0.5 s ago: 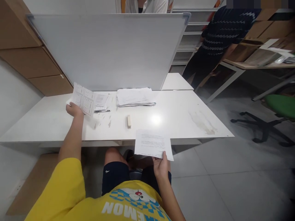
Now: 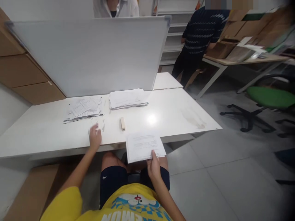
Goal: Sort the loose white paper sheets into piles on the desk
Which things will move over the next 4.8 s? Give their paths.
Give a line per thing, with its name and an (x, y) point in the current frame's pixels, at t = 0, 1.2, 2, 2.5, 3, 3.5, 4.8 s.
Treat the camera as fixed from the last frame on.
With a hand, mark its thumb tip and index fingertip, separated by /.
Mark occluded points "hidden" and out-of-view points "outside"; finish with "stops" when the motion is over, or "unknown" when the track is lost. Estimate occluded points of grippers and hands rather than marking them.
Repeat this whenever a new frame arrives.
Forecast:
white sheets with printed text: (145, 147) (133, 144) (128, 140) (127, 144) (136, 137) (147, 125) (128, 95)
left hand: (105, 133)/(103, 130) (120, 139)/(119, 138) (119, 135)/(118, 133) (105, 129)/(103, 124) (129, 132)/(131, 123) (125, 130)/(125, 121) (113, 109)/(112, 108)
right hand: (153, 150)/(154, 145) (152, 141)/(151, 135) (149, 138)/(150, 137) (145, 139)/(144, 138) (152, 135)/(153, 134) (162, 124)/(163, 123) (133, 125)/(137, 119)

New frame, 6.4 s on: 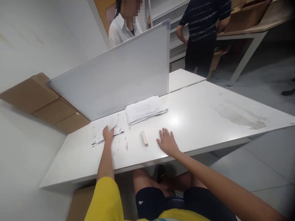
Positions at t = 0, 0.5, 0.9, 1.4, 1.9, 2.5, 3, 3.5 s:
white sheets with printed tables: (106, 126) (107, 124) (108, 125) (112, 128) (147, 154) (174, 163) (180, 165) (170, 138)
left hand: (111, 129)/(107, 126) (113, 129)/(109, 125) (115, 130)/(111, 126) (116, 136)/(115, 133) (157, 172)/(165, 164) (174, 177)/(186, 166) (163, 167)/(158, 159) unknown
right hand: (157, 139)/(159, 131) (155, 137)/(158, 128) (155, 136)/(158, 128) (156, 136)/(159, 128) (162, 172)/(152, 158) (190, 174)/(184, 168) (200, 173)/(195, 168) (185, 141)/(179, 142)

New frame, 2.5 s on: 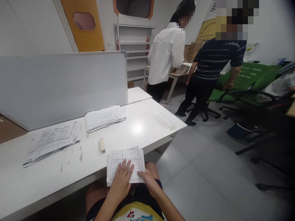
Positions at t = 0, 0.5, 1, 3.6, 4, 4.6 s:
white sheets with printed tables: (126, 165) (131, 166) (123, 143) (121, 161) (120, 170) (119, 165)
left hand: (127, 179)/(135, 165) (119, 173)/(116, 166) unknown
right hand: (137, 172)/(134, 168) (144, 169)/(142, 166) (135, 144)/(132, 146) (133, 159)/(132, 159) unknown

